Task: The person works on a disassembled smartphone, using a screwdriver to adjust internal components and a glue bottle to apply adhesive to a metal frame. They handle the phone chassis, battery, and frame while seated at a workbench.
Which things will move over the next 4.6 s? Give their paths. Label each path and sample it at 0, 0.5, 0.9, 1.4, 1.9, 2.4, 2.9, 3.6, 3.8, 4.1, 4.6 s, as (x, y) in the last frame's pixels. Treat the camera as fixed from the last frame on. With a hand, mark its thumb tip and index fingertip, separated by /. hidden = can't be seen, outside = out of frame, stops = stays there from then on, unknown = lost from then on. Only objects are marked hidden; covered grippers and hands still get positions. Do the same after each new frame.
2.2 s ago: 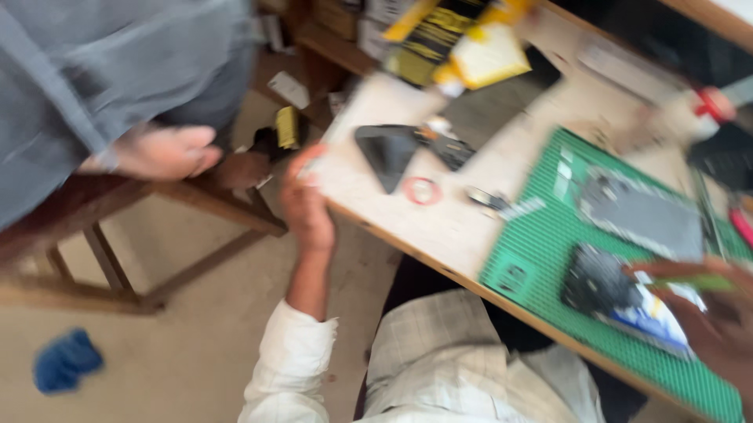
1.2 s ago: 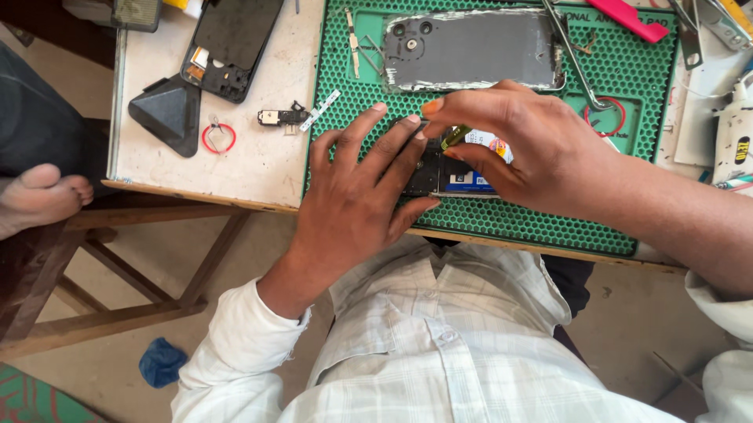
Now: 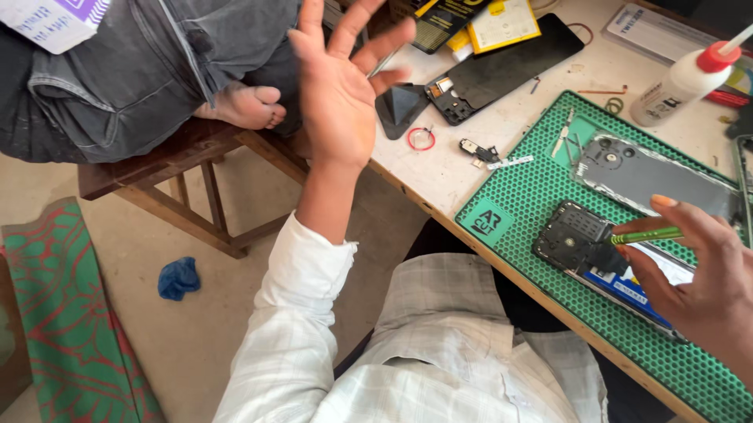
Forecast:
green screwdriver: (644, 236) (649, 239) (654, 235) (657, 237) (660, 235) (657, 232) (653, 234) (626, 238) (629, 236) (635, 232) (638, 231)
left hand: (295, 61)/(325, 3) (459, 118)/(456, 116) (466, 122)/(463, 120) (467, 124)/(463, 121) (469, 122)/(464, 120) (467, 124)/(463, 120) (465, 124)/(462, 121) (450, 124)/(448, 123) (451, 125)/(450, 122) (456, 123)/(456, 119) (461, 123)/(458, 120)
right hand: (624, 249)/(654, 193) (632, 256)/(650, 207) (633, 257)/(661, 193) (636, 257)/(665, 198) (641, 258)/(672, 201) (639, 255)/(676, 202) (629, 253)/(680, 194) (600, 261)/(644, 198) (603, 258)/(647, 194) (610, 256)/(655, 193) (615, 259)/(662, 191)

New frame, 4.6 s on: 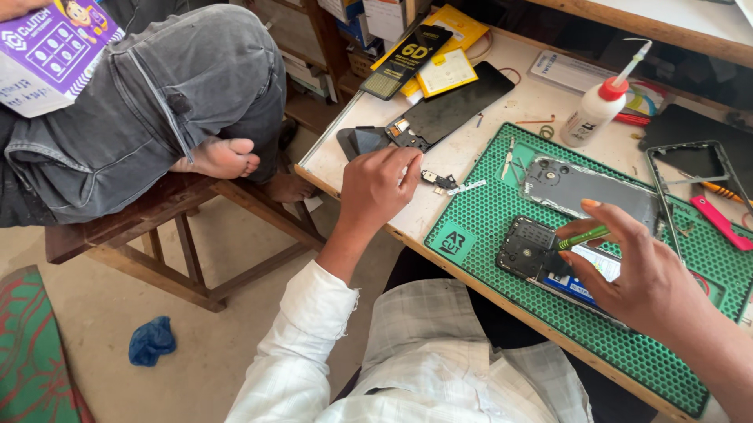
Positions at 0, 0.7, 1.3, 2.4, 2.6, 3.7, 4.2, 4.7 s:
left hand: (420, 157)/(417, 155) (311, 84)/(262, 48) (642, 392)/(690, 378) (687, 373)/(703, 342) (687, 370)/(707, 338) (695, 368)/(721, 342) (690, 370)/(725, 341) (689, 375)/(721, 346)

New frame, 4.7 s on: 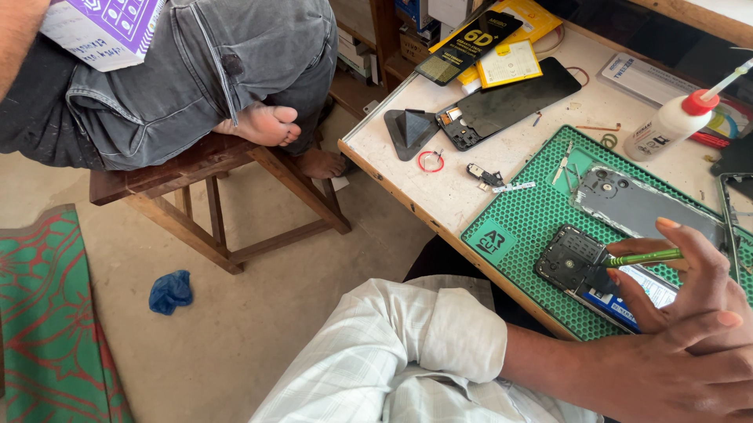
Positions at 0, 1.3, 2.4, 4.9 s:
green screwdriver: (644, 257) (654, 255) (715, 124) hidden
left hand: (724, 418)/outside (734, 417)/outside (544, 335)/(556, 329) (549, 338)/(558, 319)
right hand: (608, 281)/(659, 228) (625, 266)/(671, 224) (633, 154)/(702, 107) outside

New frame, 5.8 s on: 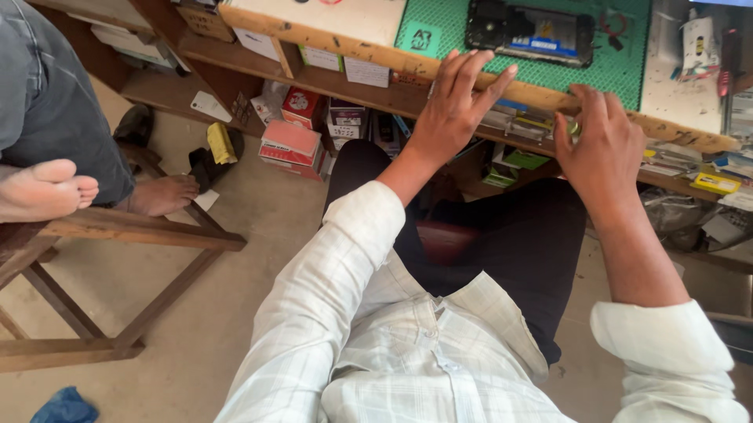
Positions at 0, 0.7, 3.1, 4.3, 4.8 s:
green screwdriver: hidden (537, 140) (494, 107) (508, 114) (510, 111)
small white and green box: (321, 58) (321, 58) (305, 53) hidden hidden
left hand: (466, 85)/(517, 64) (429, 99)/(474, 71) (270, 43)/(182, 33) unknown
right hand: (557, 122)/(572, 97) (522, 127)/(530, 112) (477, 107)/(485, 96) (491, 118)/(495, 104) unknown

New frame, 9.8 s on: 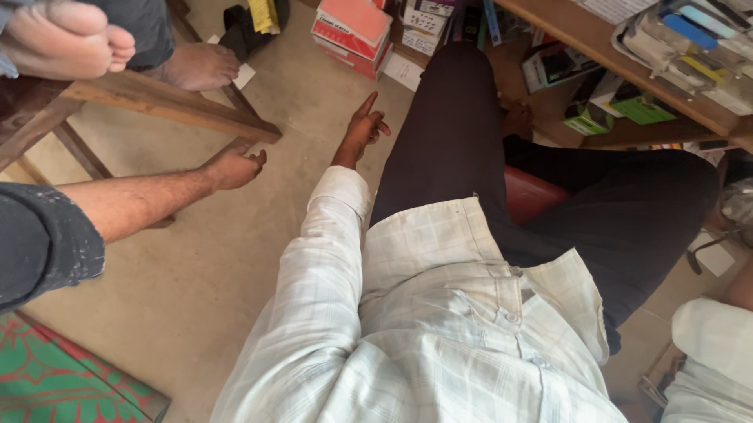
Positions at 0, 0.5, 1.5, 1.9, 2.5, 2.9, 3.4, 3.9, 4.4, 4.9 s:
green screwdriver: hidden hidden (534, 153) (528, 199) (539, 205) (539, 206) (545, 212) (540, 208) (593, 205) (590, 194)
left hand: (390, 103)/(383, 76) (388, 85)/(376, 72) (585, 14)/(589, 0) (575, 32)/(579, 23) (580, 41)/(582, 32) (581, 39)/(584, 32) (583, 30)/(592, 24) (603, 30)/(605, 26) outside outside

